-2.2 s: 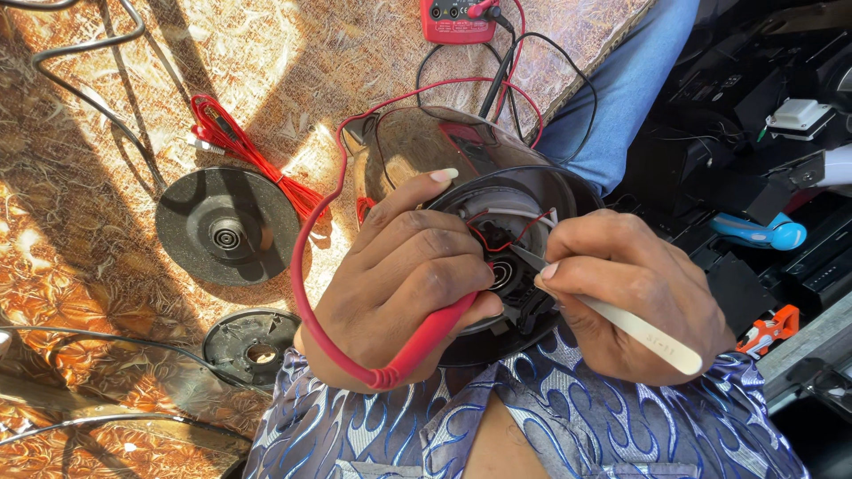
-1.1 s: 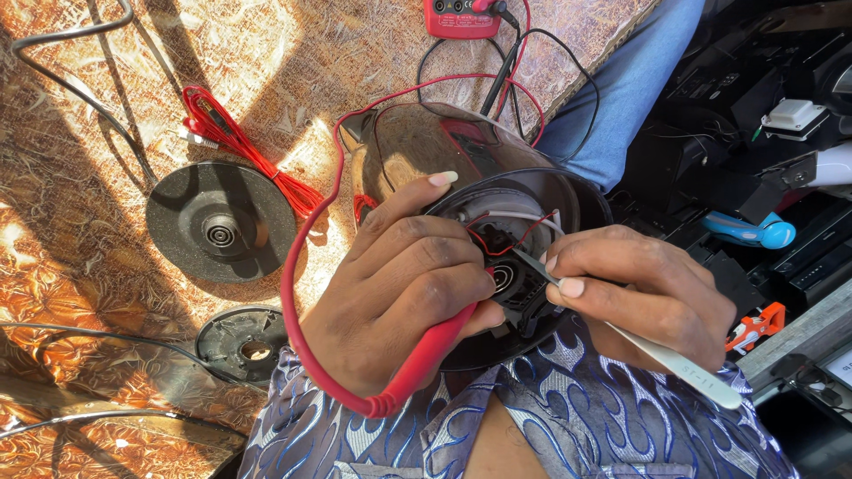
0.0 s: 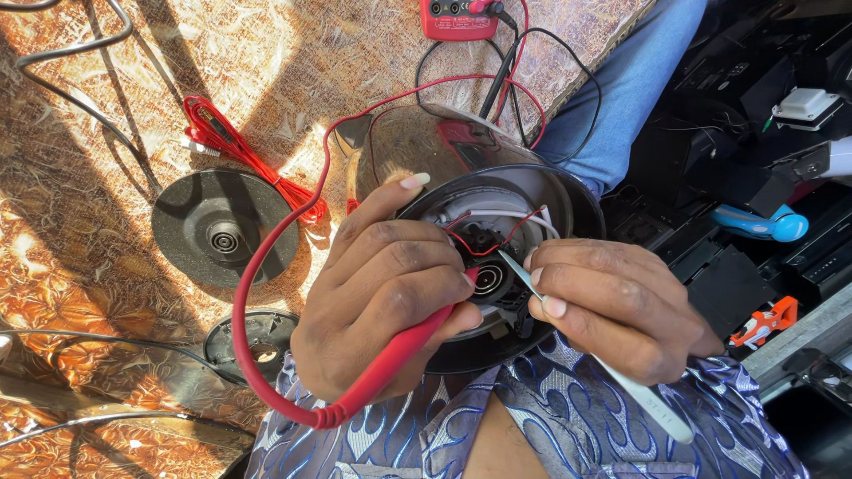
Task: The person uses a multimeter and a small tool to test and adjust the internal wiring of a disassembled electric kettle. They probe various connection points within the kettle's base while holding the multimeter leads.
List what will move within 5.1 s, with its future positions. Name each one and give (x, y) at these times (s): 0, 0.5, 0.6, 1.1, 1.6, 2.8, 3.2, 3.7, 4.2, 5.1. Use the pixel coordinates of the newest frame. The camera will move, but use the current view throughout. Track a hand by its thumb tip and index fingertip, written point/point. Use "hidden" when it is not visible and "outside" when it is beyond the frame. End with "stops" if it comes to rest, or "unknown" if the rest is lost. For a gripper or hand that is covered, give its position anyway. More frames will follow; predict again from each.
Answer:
steel electric kettle: (469, 213) (468, 220) (468, 223) (474, 235) (457, 241) (443, 239) (435, 227) (445, 218) (529, 237) (543, 233)
red multimeter probe: (402, 349) (406, 348) (405, 348) (420, 356) (427, 365) (436, 371) (422, 369) (418, 362) (445, 363) (468, 377)
metal tweezers: (596, 353) (616, 341) (619, 332) (614, 343) (597, 349) (605, 351) (596, 356) (570, 361) (687, 340) (691, 334)
left hand: (480, 312)/(470, 290) (480, 315)/(467, 298) (479, 318)/(466, 301) (490, 328)/(476, 311) (491, 334)/(476, 314) (487, 327)/(476, 313) (473, 328)/(467, 309) (481, 327)/(471, 302) (520, 338)/(508, 310) (541, 350)/(524, 317)
right hand: (534, 305)/(552, 303) (544, 300)/(570, 298) (547, 295)/(556, 281) (542, 303)/(552, 288) (525, 296)/(544, 288) (531, 291)/(535, 297) (532, 313)/(536, 306) (523, 307)/(532, 308) (621, 318)/(623, 303) (667, 335)/(633, 320)

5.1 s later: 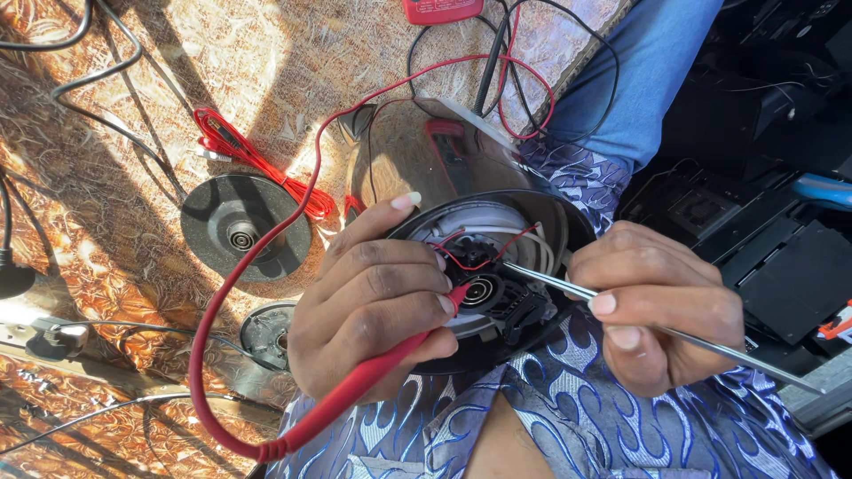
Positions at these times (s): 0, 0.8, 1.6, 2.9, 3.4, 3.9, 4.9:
steel electric kettle: (461, 218) (456, 218) (456, 219) (460, 257) (483, 268) (479, 265) (414, 264)
red multimeter probe: (373, 370) (349, 358) (357, 359) (348, 370) (338, 361) (332, 361) (374, 375)
metal tweezers: (655, 326) (596, 322) hidden (726, 289) (606, 35) outside outside
black multimeter probe: (490, 69) (490, 69) (490, 69) (490, 69) (490, 69) (505, 90) (610, 360)
left hand: (449, 343)/(447, 308) (426, 334)/(430, 297) (432, 335)/(437, 297) (427, 353)/(427, 314) (411, 339)/(399, 306) (408, 332)/(402, 296) (429, 347)/(430, 315)
right hand: (622, 327)/(598, 310) (582, 338)/(582, 305) (575, 310)/(576, 314) (847, 341)/(747, 289) (588, 34)/(586, 6) (490, 64)/(535, 72) (636, 405)/(644, 341)

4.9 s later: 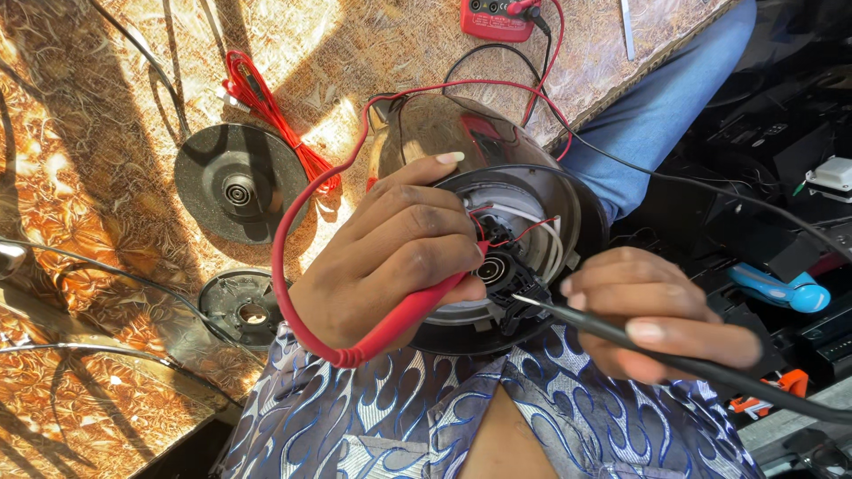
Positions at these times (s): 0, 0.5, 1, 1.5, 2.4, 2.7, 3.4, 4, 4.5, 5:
steel electric kettle: (479, 208) (474, 207) (481, 205) (479, 204) (521, 225) (522, 237) (492, 202) (486, 187) (490, 180) (481, 168)
metal tweezers: (627, 27) (627, 27) (627, 27) (627, 27) (627, 27) (642, 78) (692, 253) (642, 253) (627, 267) (664, 282)
black multimeter probe: (626, 335) (601, 327) (606, 331) (605, 329) (677, 38) (557, 33) hidden hidden hidden hidden
left hand: (479, 285)/(479, 261) (477, 285)/(476, 258) (483, 283)/(477, 257) (478, 277)/(475, 255) (481, 294)/(478, 263) (487, 301)/(482, 269) (480, 288)/(480, 263) (476, 280)/(477, 256) stops
right hand: (641, 381)/(654, 327) (589, 338)/(600, 314) (594, 339)/(609, 316) (580, 334)/(608, 320) (660, 37)/(659, 20) (611, 22)/(637, 8) (815, 322)/(728, 300) (683, 264)/(664, 254) (670, 282)/(649, 267) (722, 308)/(706, 295)

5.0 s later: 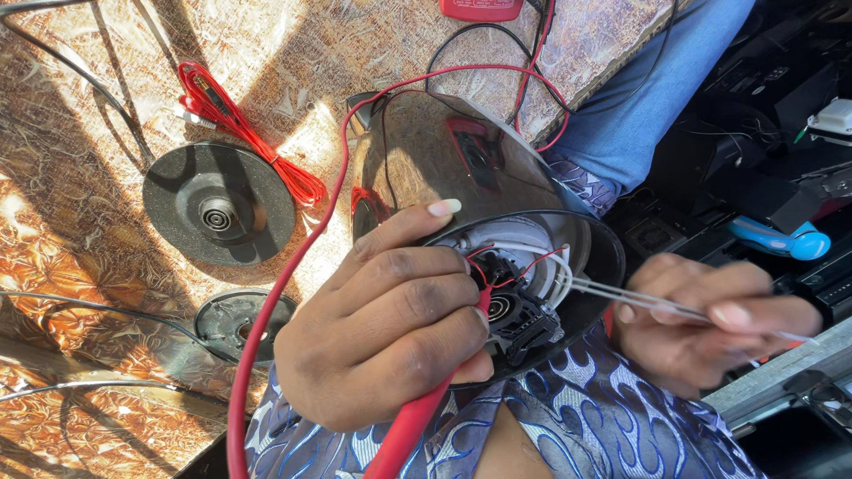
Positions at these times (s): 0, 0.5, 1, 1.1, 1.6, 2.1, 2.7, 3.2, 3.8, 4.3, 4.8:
steel electric kettle: (477, 229) (492, 239) (498, 245) (496, 242) (512, 248) (511, 253) (525, 250) (523, 251) (521, 252) (526, 247) (512, 249)
red multimeter probe: (421, 406) (422, 408) (429, 410) (425, 406) (439, 411) (428, 407) (434, 404) (440, 409) (437, 409) stops
metal tweezers: (686, 311) (642, 381) (629, 397) (622, 398) (623, 399) (685, 388) (564, 390) (624, 391) (676, 324) (691, 411) (661, 403)
left hand: (481, 371)/(480, 329) (490, 372)/(490, 325) (501, 373)/(495, 329) (497, 370)/(492, 327) (512, 375)/(505, 332) (507, 376)/(498, 327) (517, 371)/(508, 324) (519, 374)/(511, 330) (513, 375)/(510, 328) stops
right hand: (753, 341)/(731, 319) (639, 397)/(613, 361) (620, 418)/(590, 363) (616, 425)/(594, 372) (616, 414)/(607, 379) (659, 362)/(716, 398) (548, 386)/(563, 398) (627, 440)/(596, 369) (705, 351)/(624, 303) (728, 474)/(674, 386) (670, 452)/(633, 374)

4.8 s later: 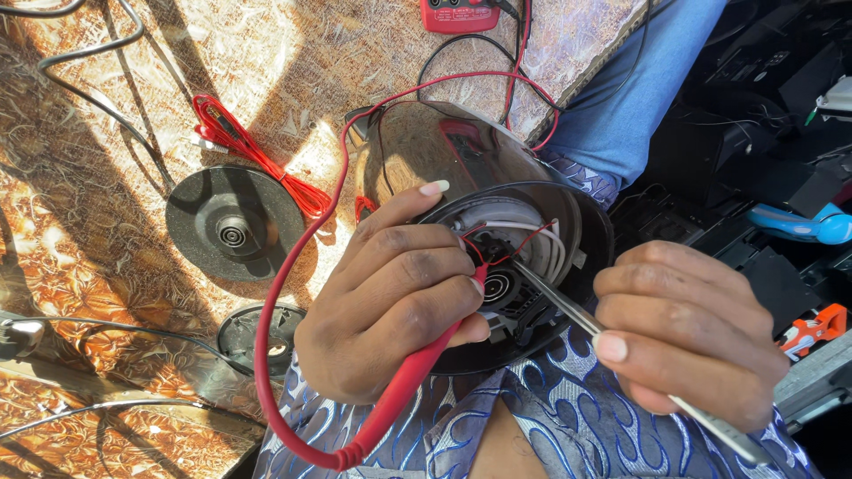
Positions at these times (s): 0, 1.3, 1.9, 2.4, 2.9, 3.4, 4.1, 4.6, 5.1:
steel electric kettle: (477, 224) (468, 246) (469, 246) (486, 244) (485, 237) (491, 230) (492, 230) (494, 235) (502, 232)
metal tweezers: (636, 362) (586, 379) (641, 330) (639, 343) (630, 335) (635, 331) (623, 332) (623, 328) (716, 359)
left hand: (481, 330)/(478, 297) (486, 339)/(480, 307) (489, 345)/(484, 312) (489, 338)/(481, 302) (488, 336)/(482, 300) (492, 334)/(485, 299) (497, 331)/(489, 297) (496, 329)/(490, 298) (499, 338)/(495, 300)
right hand: (641, 402)/(611, 340) (550, 357)/(550, 341) (608, 337)/(567, 308) (594, 355)/(570, 319) (553, 331)/(572, 295) (551, 314)/(575, 286) (550, 299)/(582, 288) (552, 295)/(577, 288) (685, 372)/(650, 338)

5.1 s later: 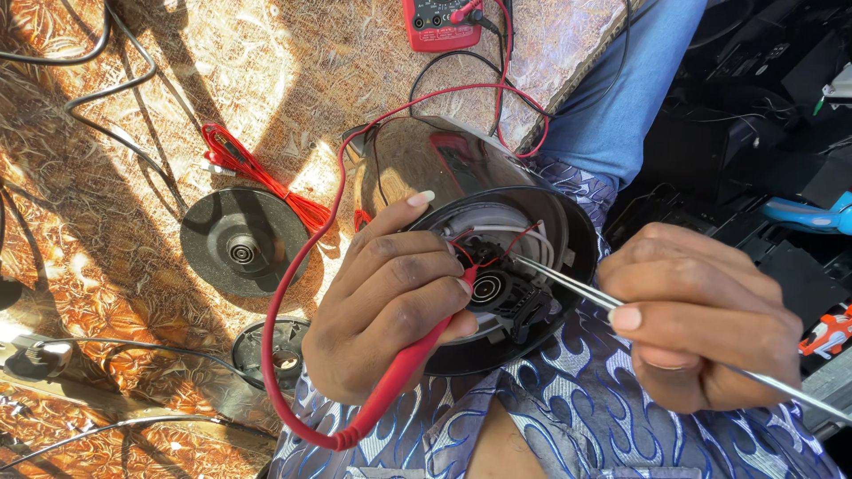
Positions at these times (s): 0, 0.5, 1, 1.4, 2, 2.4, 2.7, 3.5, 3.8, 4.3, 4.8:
steel electric kettle: (471, 229) (462, 224) (449, 230) (448, 232) (447, 234) (450, 234) (446, 237) (435, 241) (431, 241) (441, 232) (453, 226)
metal tweezers: (679, 338) (626, 344) (628, 330) (622, 325) (599, 333) (603, 327) (605, 334) (574, 351) (581, 343) (602, 325) (619, 309)
left hand: (471, 326)/(470, 293) (469, 322)/(462, 296) (470, 327)/(463, 300) (469, 329)/(461, 302) (471, 328)/(462, 301) (472, 331)/(464, 304) (469, 333)/(463, 306) (462, 337)/(461, 306) (458, 336)/(460, 310) (463, 327)/(459, 302) (468, 325)/(463, 300)
right hand: (647, 351)/(621, 323) (599, 353)/(571, 311) (597, 348)/(563, 309) (572, 329)/(556, 293) (547, 345)/(537, 301) (540, 333)/(541, 293) (569, 339)/(548, 310) (539, 370)/(531, 322) (537, 356)/(531, 309) (546, 337)/(549, 294) (563, 327)/(561, 284)

